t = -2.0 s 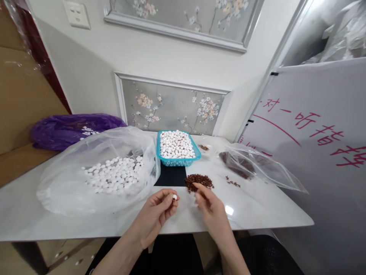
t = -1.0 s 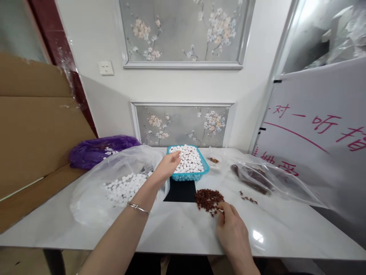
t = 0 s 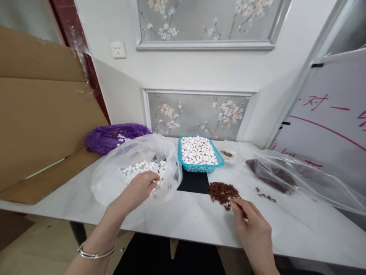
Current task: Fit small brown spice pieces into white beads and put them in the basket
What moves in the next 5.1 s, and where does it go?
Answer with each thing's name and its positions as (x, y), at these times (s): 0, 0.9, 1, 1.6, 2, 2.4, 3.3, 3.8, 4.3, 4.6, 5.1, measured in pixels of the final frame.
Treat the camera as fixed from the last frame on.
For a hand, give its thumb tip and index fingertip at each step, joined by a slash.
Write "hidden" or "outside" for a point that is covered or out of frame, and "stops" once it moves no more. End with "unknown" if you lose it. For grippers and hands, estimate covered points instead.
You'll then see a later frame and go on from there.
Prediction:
white bead: (158, 183) (199, 206) (198, 205) (198, 208) (197, 209) (197, 209) (199, 210) (200, 211) (202, 215) (202, 216) hidden
left hand: (158, 183)/(162, 186) (198, 209)/(202, 204) (198, 211)/(202, 203) (198, 210)/(200, 203) (198, 210)/(198, 209) (199, 211)/(198, 209) (199, 210)/(199, 209) (199, 212)/(197, 201) (204, 216)/(200, 203) (202, 213)/(200, 202) (171, 182)/(174, 180)
right hand: (237, 205)/(233, 202) (210, 210)/(208, 217) (209, 209)/(207, 218) (208, 211)/(207, 216) (206, 212)/(205, 218) (206, 214)/(206, 220) (204, 209)/(206, 210) (204, 216)/(194, 205) (206, 217)/(196, 213) (202, 219)/(194, 210) (208, 152)/(206, 149)

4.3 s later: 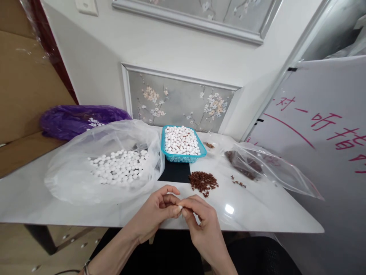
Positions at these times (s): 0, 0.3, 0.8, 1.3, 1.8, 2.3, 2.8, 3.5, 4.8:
small brown spice piece: hidden hidden hidden hidden hidden (207, 192) (182, 199) (181, 202) (181, 201)
left hand: (183, 207)/(179, 195) (180, 205)/(179, 194) (149, 175)/(153, 172) (137, 177)/(144, 177) (129, 160)/(134, 158) (182, 195)/(185, 194) (178, 193)/(181, 195) (178, 197)/(179, 196) (178, 197)/(179, 196)
right hand: (184, 208)/(174, 205) (181, 211)/(173, 202) (191, 143)/(189, 141) (211, 188)/(207, 190) (210, 193)/(204, 192) (211, 191)/(208, 192) (188, 201)/(185, 207) stops

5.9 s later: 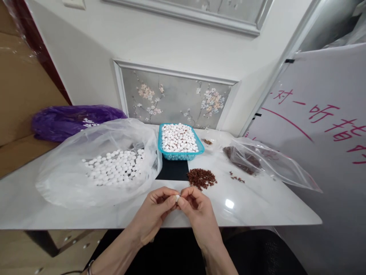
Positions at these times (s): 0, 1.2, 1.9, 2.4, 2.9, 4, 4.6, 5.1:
small brown spice piece: hidden hidden hidden hidden hidden (187, 197) (179, 199) (177, 200)
left hand: (177, 196)/(177, 196) (184, 202)/(178, 194) (179, 194)/(181, 195) (183, 148)/(184, 138) unknown
right hand: (179, 197)/(183, 200) (184, 206)/(175, 200) (202, 186)/(197, 181) (204, 189)/(199, 182) (207, 188)/(202, 185) (192, 198)/(188, 199) (182, 197)/(181, 205) (181, 198)/(180, 207)

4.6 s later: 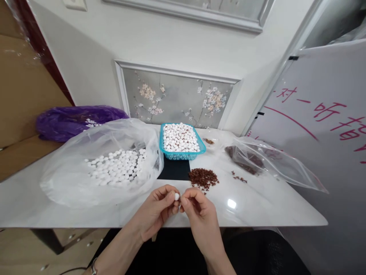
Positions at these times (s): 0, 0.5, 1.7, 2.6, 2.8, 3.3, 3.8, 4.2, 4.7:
white bead: (177, 196) (177, 198) (181, 203) (181, 200) (180, 198) (179, 199) (182, 203) stops
left hand: (177, 194)/(178, 198) (177, 196)/(177, 199) (182, 202)/(178, 191) (182, 199)/(179, 192) (179, 195)/(180, 191) (176, 192)/(181, 200) (182, 202)/(180, 188) (183, 201)/(179, 189) (182, 199)/(179, 194)
right hand: (184, 197)/(183, 205) (183, 198)/(182, 207) (183, 206)/(173, 203) (184, 203)/(174, 199) (194, 200)/(185, 188) (205, 195)/(198, 189) (188, 209)/(175, 196) (187, 208)/(176, 196) (187, 206)/(175, 196)

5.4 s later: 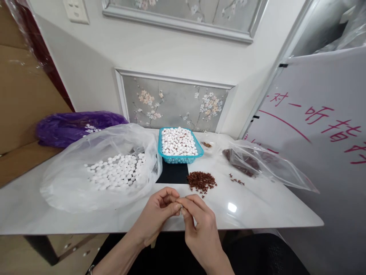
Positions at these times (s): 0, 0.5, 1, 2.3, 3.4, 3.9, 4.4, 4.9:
left hand: (182, 204)/(179, 199) (177, 199)/(180, 199) (177, 209)/(179, 204) (128, 181)/(130, 185) (174, 196)/(176, 193) (176, 198)/(176, 200) stops
right hand: (186, 208)/(174, 201) (206, 193)/(202, 187) (209, 193)/(203, 195) (206, 206)/(203, 209) (183, 203)/(180, 204) (184, 201)/(183, 209) stops

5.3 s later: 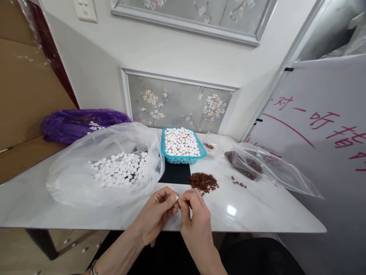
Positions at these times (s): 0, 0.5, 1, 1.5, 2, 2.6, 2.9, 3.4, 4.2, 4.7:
white bead: (177, 198) (177, 199) (177, 198) (177, 199) (177, 197) (180, 201) (182, 204) (181, 203) (181, 201) hidden
left hand: (177, 196)/(175, 203) (177, 195)/(175, 205) (177, 195)/(175, 204) (178, 196)/(175, 205) (178, 197)/(174, 204) (180, 200)/(176, 192) (183, 204)/(178, 195) (187, 211)/(181, 199) (181, 195)/(184, 202) (175, 143)/(173, 135)
right hand: (185, 200)/(181, 210) (187, 201)/(183, 209) (188, 202)/(183, 210) (186, 202)/(181, 210) (184, 200)/(182, 210) (183, 205)/(172, 199) (184, 206)/(172, 203) (188, 212)/(176, 211) (207, 192)/(201, 192) (206, 193)/(203, 195)

